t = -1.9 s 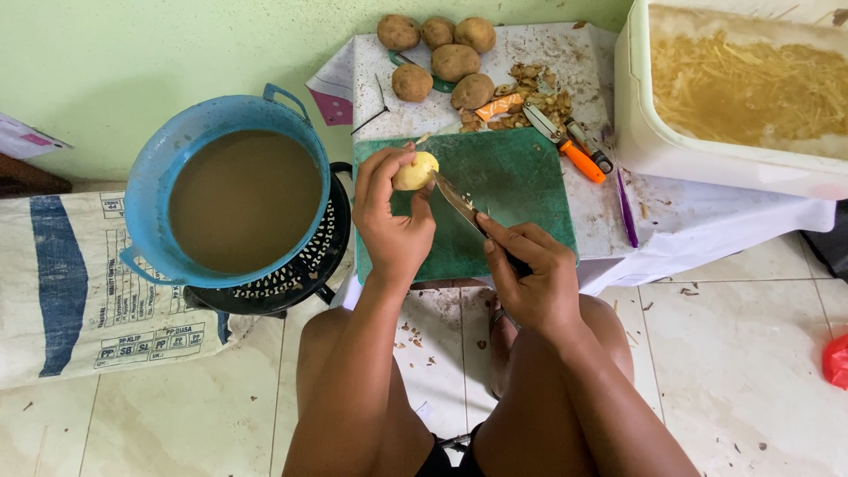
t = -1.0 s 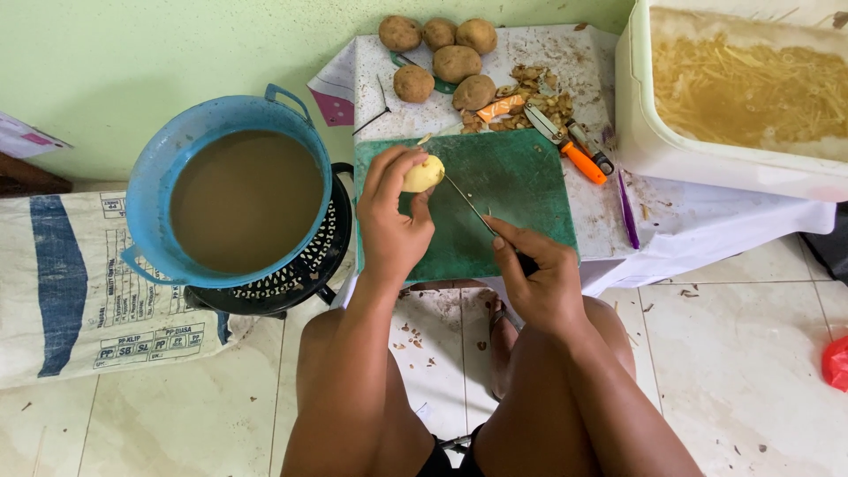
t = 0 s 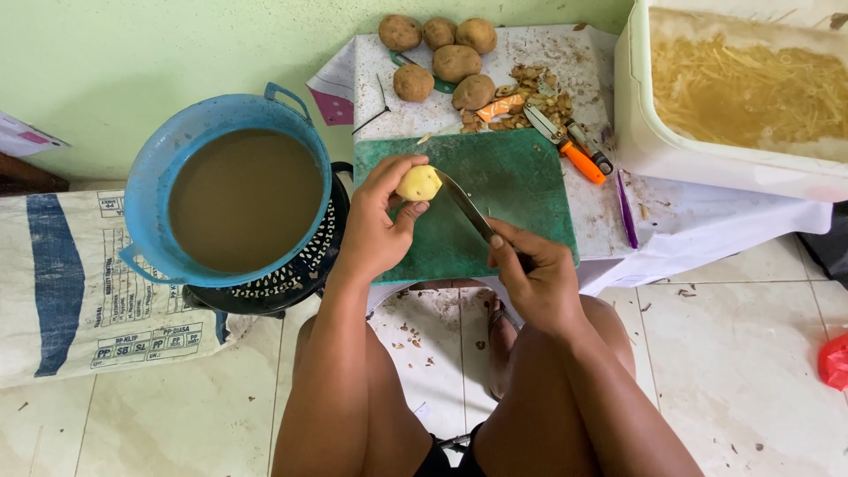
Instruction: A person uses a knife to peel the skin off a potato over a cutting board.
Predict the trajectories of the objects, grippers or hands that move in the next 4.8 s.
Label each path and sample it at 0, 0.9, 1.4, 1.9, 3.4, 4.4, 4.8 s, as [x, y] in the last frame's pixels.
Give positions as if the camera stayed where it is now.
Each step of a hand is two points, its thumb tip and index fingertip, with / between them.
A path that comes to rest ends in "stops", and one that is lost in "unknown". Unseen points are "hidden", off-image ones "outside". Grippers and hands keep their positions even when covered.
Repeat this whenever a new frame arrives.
kitchen knife with black handle: [481, 224] [506, 216] [493, 222] [500, 216] [480, 220] [482, 222] [485, 229]
right hand: [501, 236]/[480, 231] [527, 230]/[513, 211] [506, 238]/[493, 216] [521, 229]/[508, 210] [500, 240]/[491, 219] stops

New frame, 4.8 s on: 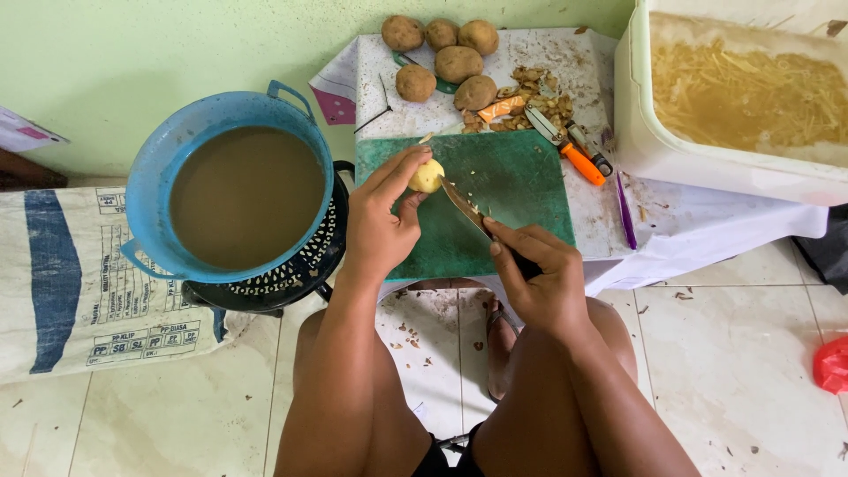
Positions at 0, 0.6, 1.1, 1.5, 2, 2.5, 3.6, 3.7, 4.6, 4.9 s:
peeled yellow potato: [424, 176] [427, 175] [432, 181] [420, 170] [405, 164] [405, 165] [420, 169] stops
kitchen knife with black handle: [484, 228] [489, 226] [499, 218] [497, 218] [479, 224] [470, 226] stops
left hand: [423, 185]/[431, 149] [425, 183]/[433, 149] [441, 193]/[436, 159] [437, 184]/[420, 146] [408, 173]/[393, 122] [392, 168]/[397, 126] [404, 174]/[421, 139] [408, 173]/[423, 138] [410, 175]/[428, 141] [403, 173]/[423, 141]
right hand: [497, 244]/[485, 222] [510, 243]/[500, 228] [514, 234]/[501, 211] [514, 235]/[503, 211] [492, 244]/[484, 221] [489, 245]/[479, 224] stops

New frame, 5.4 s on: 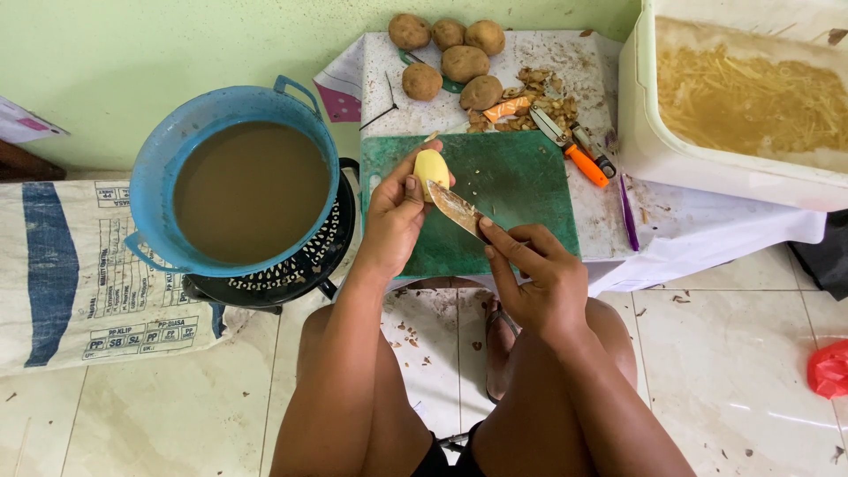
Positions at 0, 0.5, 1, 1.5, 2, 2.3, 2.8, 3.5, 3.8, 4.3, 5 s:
peeled yellow potato: [432, 172] [434, 177] [428, 169] [421, 167] [424, 169] [427, 168] [433, 172] [453, 182] [421, 167] [424, 170] [425, 175]
kitchen knife with black handle: [474, 223] [476, 224] [482, 221] [483, 222] [485, 218] [486, 218] [488, 217] [513, 223] [505, 228] [488, 231] [484, 233]
left hand: [416, 174]/[436, 143] [418, 179]/[439, 148] [420, 179]/[421, 145] [416, 177]/[411, 140] [428, 180]/[412, 154] [430, 180]/[416, 160] [435, 178]/[429, 162] [442, 184]/[464, 177] [416, 177]/[408, 138] [411, 176]/[413, 133] [405, 175]/[417, 137]
right hand: [493, 243]/[485, 223] [495, 244]/[486, 224] [501, 243]/[492, 220] [503, 242]/[493, 219] [505, 243]/[497, 218] [501, 243]/[497, 220] [502, 246]/[496, 222] [528, 235]/[516, 211] [519, 246]/[511, 223] [501, 244]/[488, 226] [502, 249]/[486, 233]

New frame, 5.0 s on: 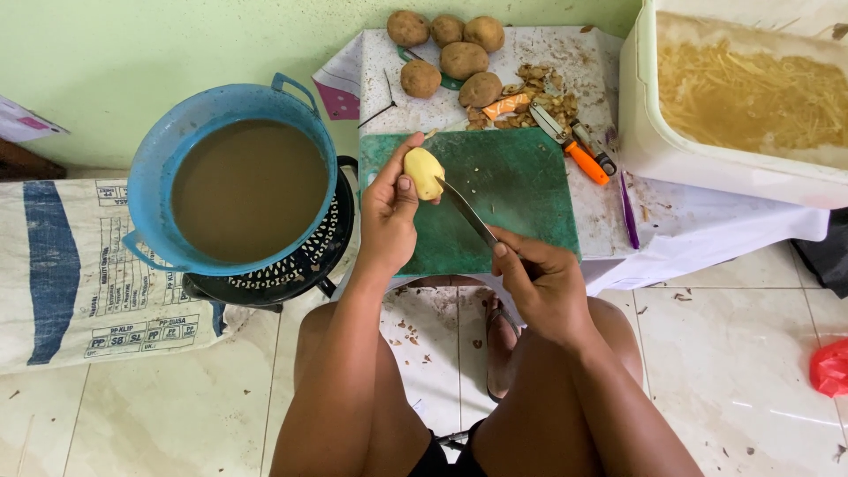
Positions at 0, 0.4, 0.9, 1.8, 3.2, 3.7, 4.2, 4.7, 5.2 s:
peeled yellow potato: [424, 174] [419, 173] [422, 168] [424, 169] [431, 170] [436, 172] [456, 187] [444, 175] [440, 174]
kitchen knife with black handle: [484, 232] [495, 226] [487, 229] [489, 219] [494, 212] [479, 223] [497, 206] [482, 219] [479, 220]
left hand: [405, 173]/[416, 135] [402, 173]/[416, 136] [411, 170]/[414, 134] [412, 169]/[417, 138] [421, 170]/[423, 139] [423, 169]/[429, 141] [451, 183]/[457, 154] [434, 176]/[439, 148] [430, 174]/[434, 146]
right hand: [502, 248]/[486, 232] [515, 244]/[500, 222] [505, 247]/[493, 227] [505, 242]/[499, 219] [505, 239]/[500, 213] [494, 246]/[487, 223] [507, 235]/[504, 211] [496, 243]/[492, 220] [496, 244]/[490, 220]

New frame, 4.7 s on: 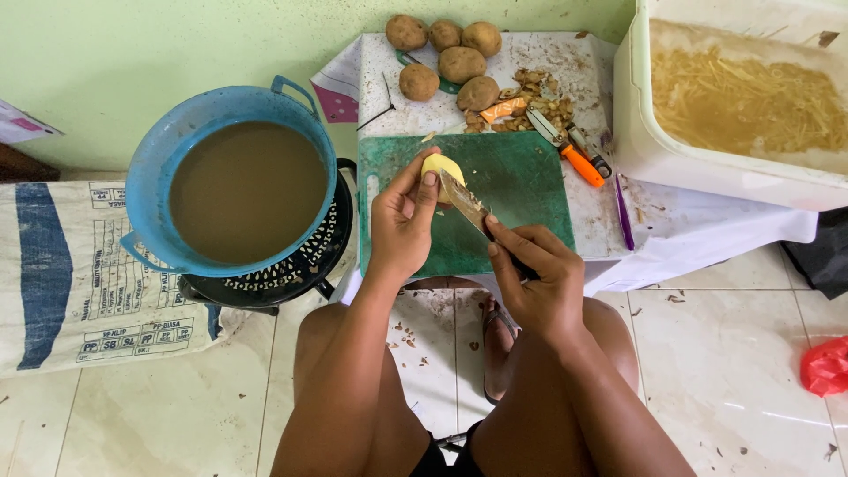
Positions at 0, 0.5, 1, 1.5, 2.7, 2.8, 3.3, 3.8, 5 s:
peeled yellow potato: [443, 176] [439, 175] [457, 188] [428, 172] [422, 169] stops
kitchen knife with black handle: [481, 220] [478, 221] [498, 207] [483, 219] [475, 224] [476, 224] [479, 226] stops
left hand: [433, 177]/[438, 149] [429, 175]/[433, 148] [451, 187]/[451, 159] [416, 170]/[421, 150] [407, 170]/[412, 148] [409, 171]/[410, 146] [419, 179]/[409, 151] [415, 178]/[405, 153] [408, 169]/[412, 142]
right hand: [495, 244]/[491, 221] [494, 245]/[489, 221] [510, 232]/[508, 207] [499, 245]/[492, 220] [492, 248]/[486, 226] [492, 247]/[484, 225] [493, 248]/[484, 225] [491, 248]/[485, 225] [503, 248]/[489, 229]

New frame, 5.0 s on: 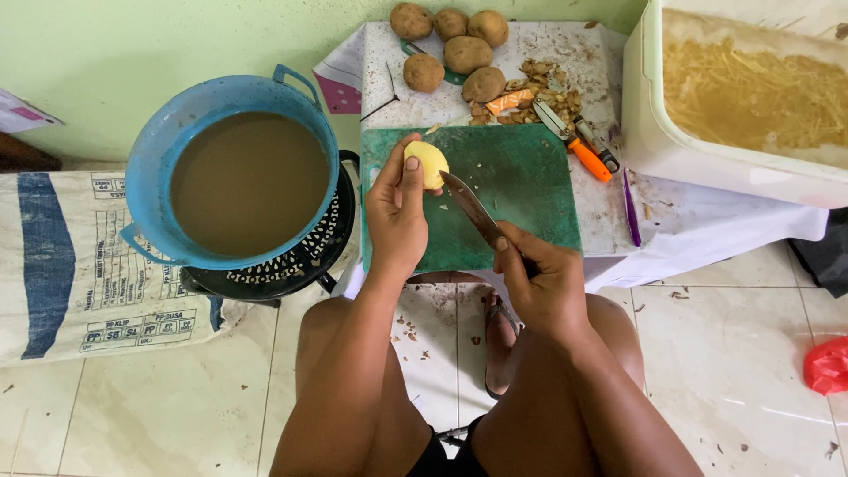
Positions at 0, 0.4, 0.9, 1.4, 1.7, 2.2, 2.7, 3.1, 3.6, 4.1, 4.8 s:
kitchen knife with black handle: [485, 224] [485, 223] [510, 227] [486, 220] [505, 215] [518, 208] [490, 218] [486, 215] [484, 215] [485, 215] [487, 222]
left hand: [412, 161]/[416, 133] [415, 161]/[416, 131] [421, 168]/[411, 133] [419, 163]/[412, 134] [417, 161]/[409, 133] [419, 162]/[413, 162] [425, 165]/[414, 136] [430, 169]/[414, 137] [431, 170]/[413, 139] [437, 172]/[416, 139] [440, 176]/[413, 143]
right hand: [508, 243]/[494, 223] [508, 242]/[491, 219] [526, 230]/[503, 209] [507, 237]/[492, 217] [517, 233]/[509, 213] [528, 232]/[520, 202] [499, 240]/[495, 218] [500, 239]/[494, 216] [500, 237]/[493, 213] [499, 237]/[491, 216] [495, 242]/[490, 220]

